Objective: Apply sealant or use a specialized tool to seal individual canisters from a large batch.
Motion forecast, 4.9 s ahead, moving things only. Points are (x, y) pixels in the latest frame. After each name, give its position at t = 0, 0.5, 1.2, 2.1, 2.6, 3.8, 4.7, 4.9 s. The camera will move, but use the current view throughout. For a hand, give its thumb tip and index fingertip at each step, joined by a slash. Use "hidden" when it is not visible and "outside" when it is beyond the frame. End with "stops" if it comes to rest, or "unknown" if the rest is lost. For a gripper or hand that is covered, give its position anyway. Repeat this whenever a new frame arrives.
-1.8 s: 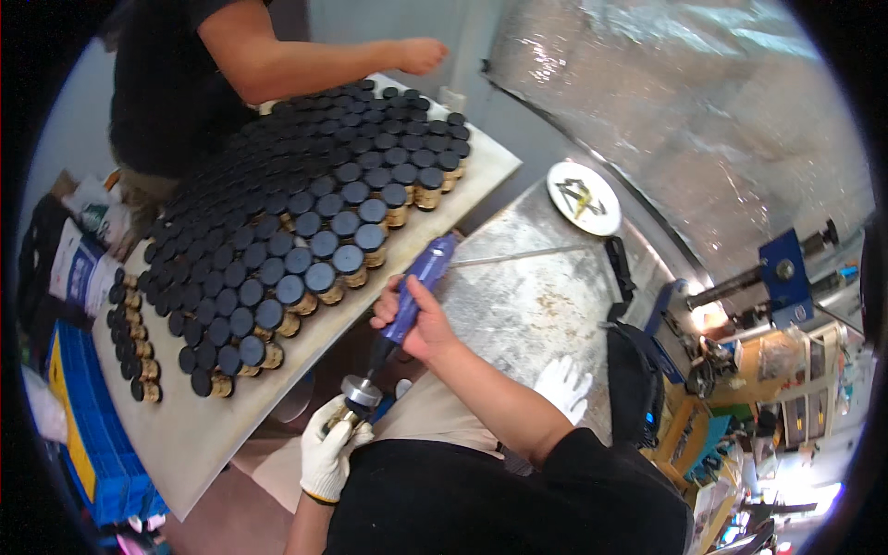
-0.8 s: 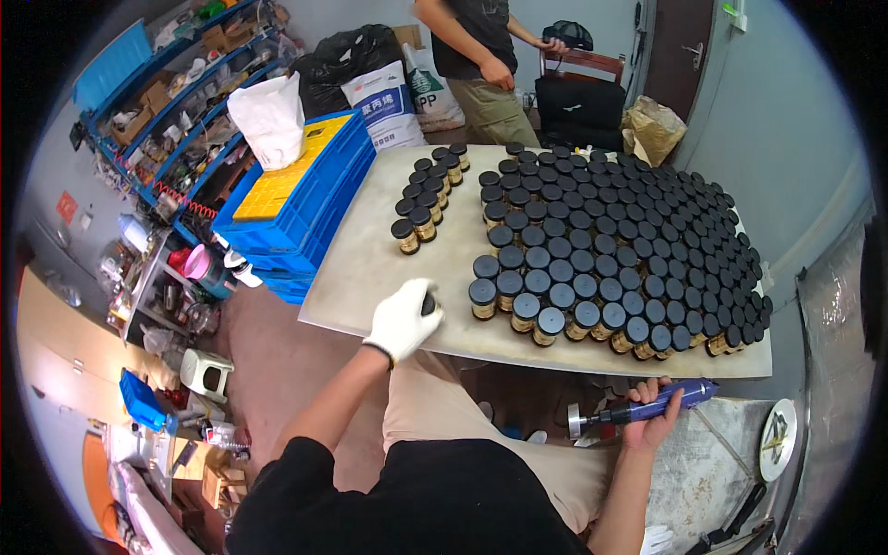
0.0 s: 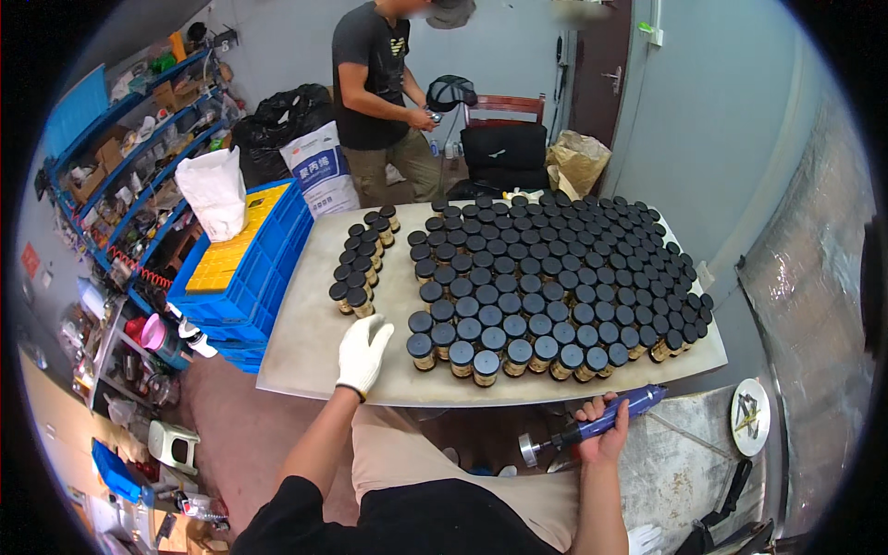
purple electric capping tool: (592, 425) (600, 428) (596, 427) (596, 429) (599, 427) (588, 410) (580, 392) (583, 391)
gold canister with black lid: (420, 350) (429, 351) (509, 459) (496, 458) (507, 447) (495, 451) hidden hidden
left hand: (391, 334)/(380, 319) (443, 360)/(423, 345) (528, 477)/(509, 470) (508, 472)/(506, 455) (509, 446)/(513, 439) (488, 442)/(497, 435) (513, 442)/(529, 433) (495, 444)/(511, 438)
right hand: (626, 400)/(610, 398) (633, 402)/(616, 399) (632, 401)/(613, 400) (634, 405)/(615, 400) (638, 404)/(622, 400) (603, 391)/(589, 389) (586, 377)/(569, 378) (586, 378)/(568, 379)

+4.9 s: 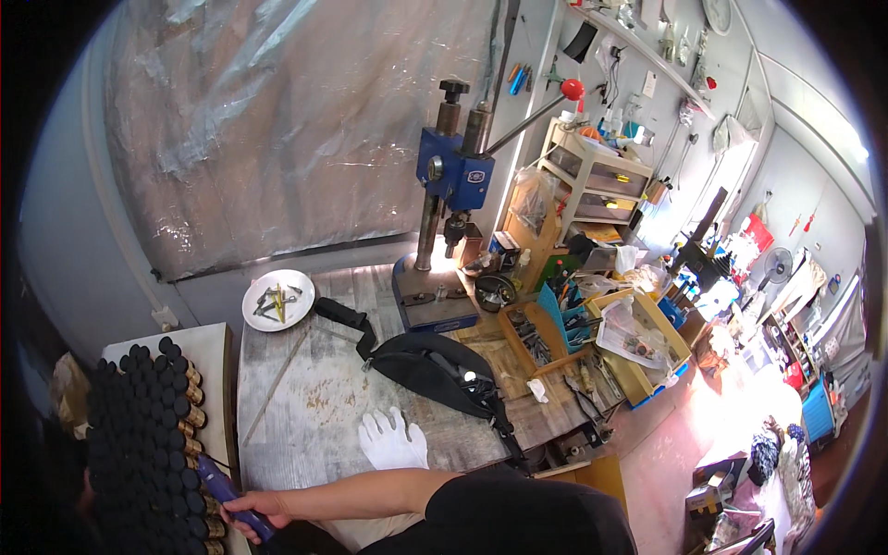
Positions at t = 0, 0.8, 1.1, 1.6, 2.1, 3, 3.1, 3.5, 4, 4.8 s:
purple electric capping tool: (236, 504) (260, 515) (250, 515) (263, 505) (273, 497) (277, 470) (278, 468) (280, 483) (280, 500) (279, 504)
right hand: (223, 502)/(228, 518) (231, 510)/(237, 521) (220, 507)/(225, 518) (235, 496)/(240, 509) (255, 463)/(247, 480) (252, 435)/(247, 455) (254, 433)/(250, 453) (254, 448)/(250, 467) (253, 468)/(252, 489) (241, 468)/(246, 489)

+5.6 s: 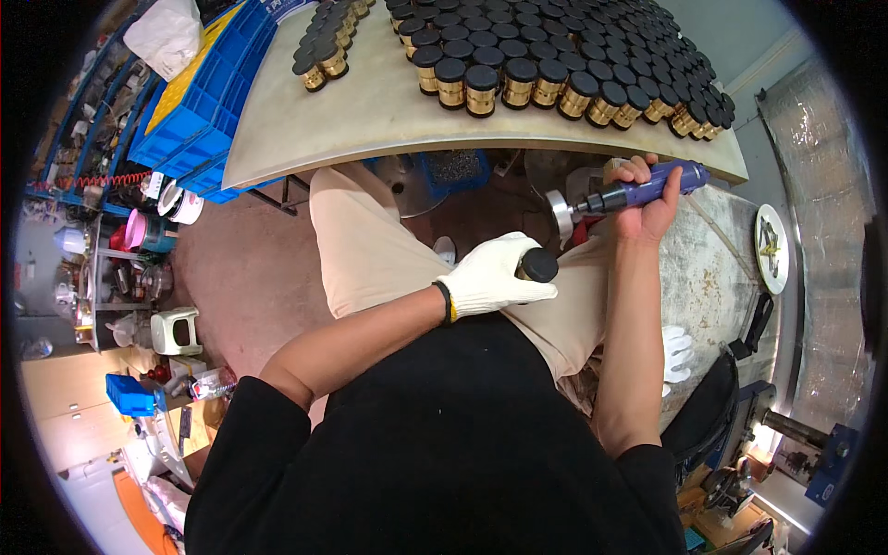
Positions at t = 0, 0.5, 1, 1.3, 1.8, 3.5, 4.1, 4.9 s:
purple electric capping tool: (627, 194) (654, 184) (629, 202) (625, 205) (623, 205) (615, 207) (620, 208) (626, 211)
gold canister with black lid: (536, 268) (528, 281) (519, 227) (522, 220) (525, 222) (304, 88) stops
gold canister with black lid: (450, 80) (450, 80) (450, 80) (450, 80) (450, 80) (448, 85) (441, 108) (526, 229)
left hand: (552, 296)/(538, 263) (521, 277)/(539, 257) (500, 232)/(521, 214) (522, 215)/(530, 206) (530, 209)/(535, 208) (477, 116)/(440, 90) (467, 125)/(450, 117) (544, 261)/(524, 250)
right hand: (679, 170)/(656, 162) (712, 182)/(688, 168) (684, 179)/(658, 170) (675, 185)/(652, 175) (667, 183)/(647, 175) (658, 188)/(636, 177) (658, 189)/(636, 179) (663, 191)/(643, 185)

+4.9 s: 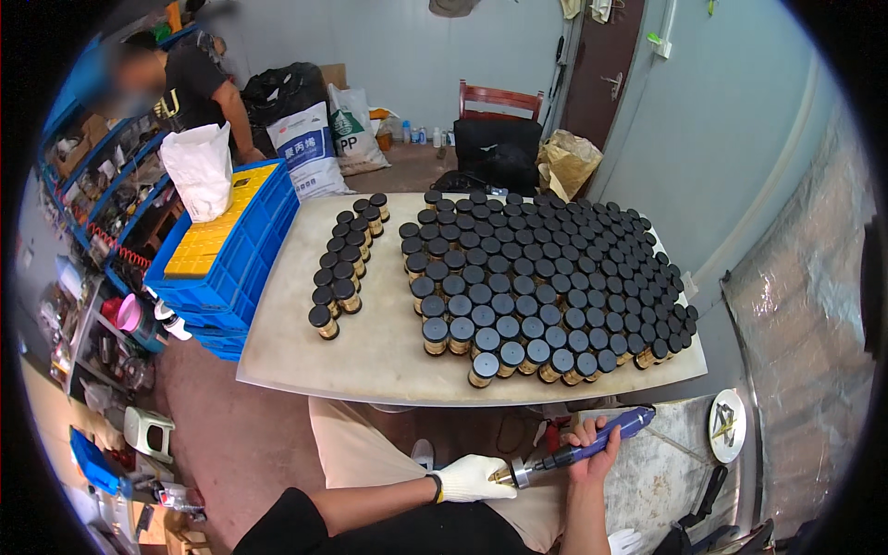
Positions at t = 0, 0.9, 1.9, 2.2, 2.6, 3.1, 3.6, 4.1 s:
gold canister with black lid: (501, 475) (484, 466) (491, 471) (383, 419) (298, 342) (307, 297) stops
left hand: (514, 494)/(499, 481) (498, 480)/(497, 460) (499, 468)/(502, 458) (402, 421)/(388, 400) (317, 342)/(296, 327) (310, 335)/(302, 317) (249, 322)/(241, 320) (258, 325)/(248, 322)

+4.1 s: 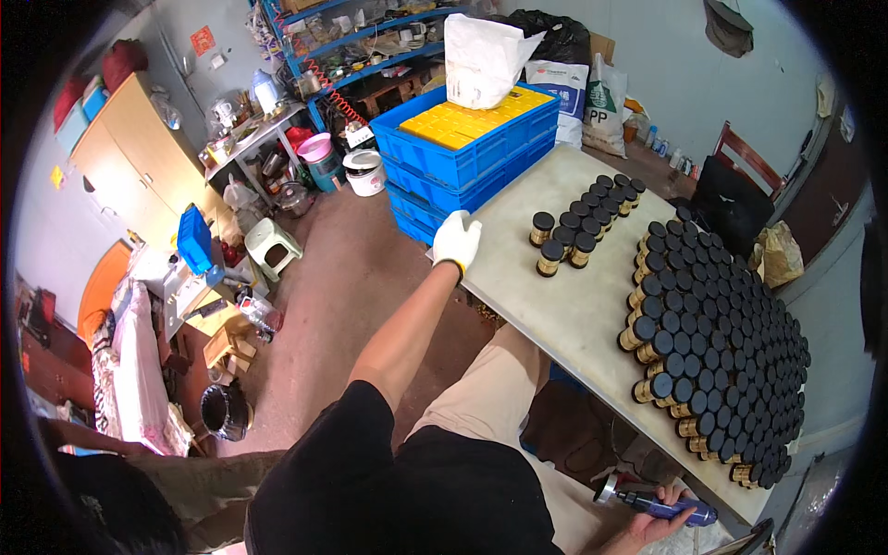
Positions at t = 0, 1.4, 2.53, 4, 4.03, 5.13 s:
purple electric capping tool: (658, 506) (659, 504) (665, 472) (688, 467) stops
left hand: (476, 222)/(466, 213) (548, 318)/(555, 320) outside outside outside outside
right hand: (694, 503)/(687, 488) (683, 497)/(675, 486) (677, 461)/(656, 462) (674, 471)/(662, 462) (674, 471)/(662, 462) (672, 445)/(658, 434)

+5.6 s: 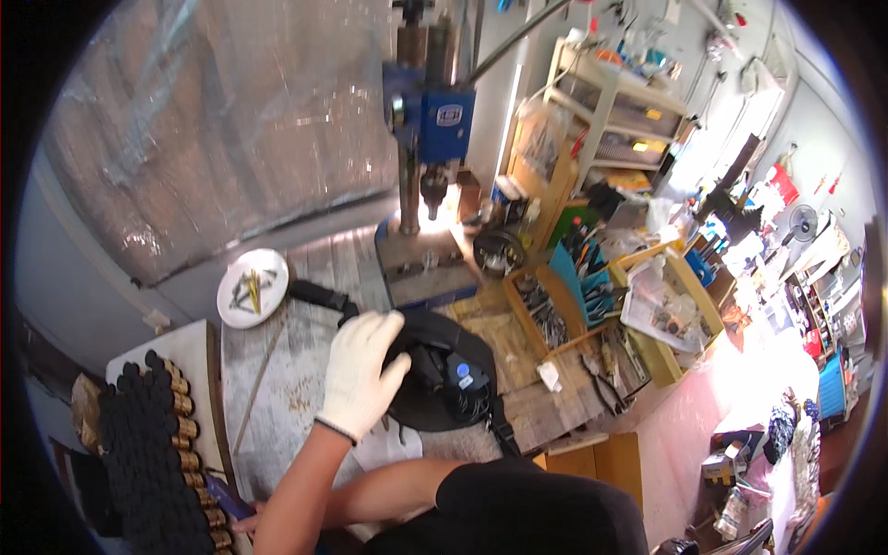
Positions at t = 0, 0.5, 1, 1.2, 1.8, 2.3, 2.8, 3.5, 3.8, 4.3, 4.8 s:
purple electric capping tool: (230, 501) (231, 498) (233, 506) (240, 508) (240, 519) (278, 503) (278, 502) (262, 498) (261, 503) (258, 485) (259, 502)
black waist bag: (433, 369) (411, 366) stops
left hand: (402, 361)/(397, 321) (327, 494)/(326, 485) (310, 526)/(312, 518) (322, 519)/(326, 514) (334, 538)/(336, 538) outside outside outside outside outside outside
right hand: (240, 499)/(251, 501) (224, 487)/(236, 487) (230, 526)/(240, 530) (234, 523)/(243, 527) (229, 531)/(235, 532) (250, 481)/(250, 493) (243, 476)/(246, 492) (227, 478)/(232, 490) (227, 477)/(228, 491) (225, 456)/(228, 469) (223, 466)/(226, 482)

